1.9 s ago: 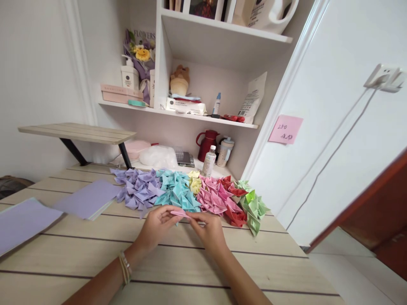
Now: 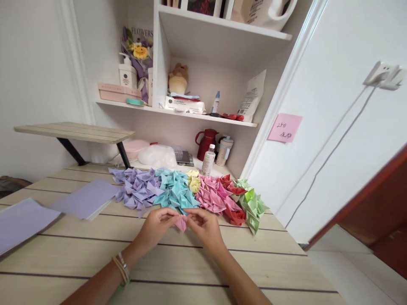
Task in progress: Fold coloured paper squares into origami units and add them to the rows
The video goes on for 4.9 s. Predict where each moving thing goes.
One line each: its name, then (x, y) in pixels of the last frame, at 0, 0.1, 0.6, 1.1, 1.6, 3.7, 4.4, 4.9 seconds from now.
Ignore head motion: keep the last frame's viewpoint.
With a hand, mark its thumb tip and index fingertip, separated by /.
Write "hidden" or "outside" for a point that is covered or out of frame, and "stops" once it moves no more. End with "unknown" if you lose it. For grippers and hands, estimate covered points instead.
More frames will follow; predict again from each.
pink origami paper: (181, 223) (178, 227) (177, 227) (183, 221) (176, 214) hidden hidden hidden
lavender paper square: (22, 223) (22, 223) (22, 223) (22, 223) (22, 223) (158, 207) (179, 194) (176, 197)
left hand: (180, 217)/(181, 221) (180, 219)/(182, 229) (177, 212)/(177, 217) (184, 227)/(185, 211) (176, 210)/(174, 211) unknown
right hand: (185, 219)/(183, 213) (184, 224)/(181, 221) (182, 230)/(180, 232) (188, 224)/(188, 223) (184, 221)/(185, 217) (195, 209)/(191, 208) (196, 206)/(195, 196) (190, 214)/(191, 213)

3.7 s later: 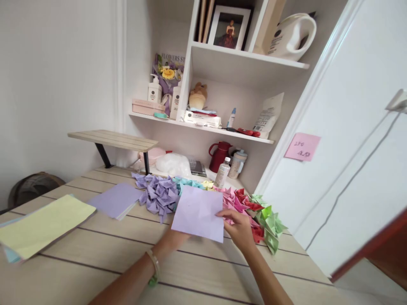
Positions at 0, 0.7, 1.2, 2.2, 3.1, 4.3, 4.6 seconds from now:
lavender paper square: (199, 213) (213, 204) (210, 206) (215, 217) (217, 216) (220, 226) (220, 233)
right hand: (220, 219)/(216, 218) (221, 217)/(217, 207) (215, 223)/(215, 223) (218, 225)/(215, 219) (216, 221)/(214, 216) (215, 224)/(212, 219) (212, 232)/(211, 222)

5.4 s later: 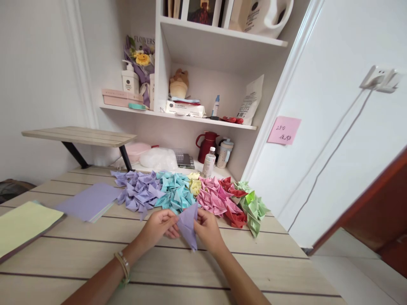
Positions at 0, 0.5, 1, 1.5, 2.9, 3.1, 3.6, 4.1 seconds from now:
lavender paper square: (188, 225) (187, 232) (181, 223) (185, 218) (178, 214) (178, 213) (181, 213) (180, 210)
left hand: (181, 218)/(177, 224) (180, 219)/(178, 224) (176, 213)/(175, 214) (176, 212)/(174, 215) (175, 210)/(175, 211) (175, 210)/(176, 208) (176, 214)/(176, 208) (174, 213)/(173, 206)
right hand: (190, 219)/(188, 223) (190, 225)/(183, 223) (188, 220)/(188, 222) (194, 211)/(193, 213) (190, 217)/(187, 209) (190, 216)/(187, 207) (188, 219)/(188, 204) (195, 214)/(189, 204)

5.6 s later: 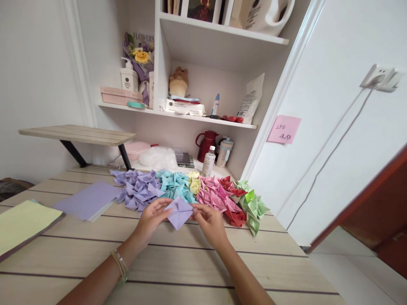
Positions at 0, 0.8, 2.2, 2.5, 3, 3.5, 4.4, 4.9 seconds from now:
left hand: (173, 210)/(171, 202) (175, 211)/(173, 204) (174, 210)/(172, 200) (176, 211)/(172, 199) (175, 212)/(173, 207) (175, 211)/(172, 206) (174, 209)/(170, 205) (175, 210)/(172, 212)

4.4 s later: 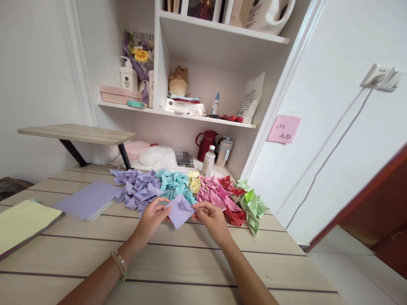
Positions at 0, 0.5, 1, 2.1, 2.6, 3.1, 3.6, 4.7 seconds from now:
lavender paper square: (180, 211) (180, 213) (180, 214) (177, 211) (181, 209) (168, 209) (180, 215) (185, 217)
left hand: (173, 208)/(170, 204) (175, 210)/(172, 212) (173, 206)/(170, 211) (163, 199)/(161, 200) (163, 202)/(162, 198) (162, 202)/(161, 196) (162, 203)/(163, 200) (173, 214)/(172, 208)
right hand: (195, 209)/(192, 209) (192, 215)/(191, 205) (190, 214)/(189, 209) (198, 209)/(197, 210) (203, 208)/(200, 206) (190, 237)/(190, 203) (204, 207)/(200, 206) (200, 208)/(202, 195)

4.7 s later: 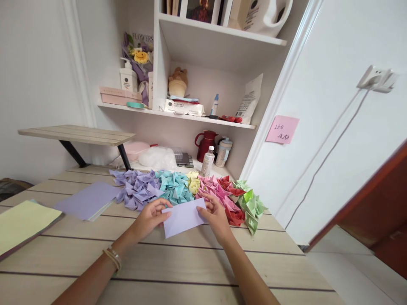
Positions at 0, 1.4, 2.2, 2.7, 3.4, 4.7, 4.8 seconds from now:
lavender paper square: (184, 217) (185, 212) (186, 216) (183, 229) (189, 221) (184, 210) (184, 209)
right hand: (199, 208)/(201, 195) (199, 205)/(200, 204) (195, 210)/(193, 207) (190, 217)/(187, 213) (194, 215)/(193, 202) (193, 208)/(191, 213) (193, 209)/(190, 213)

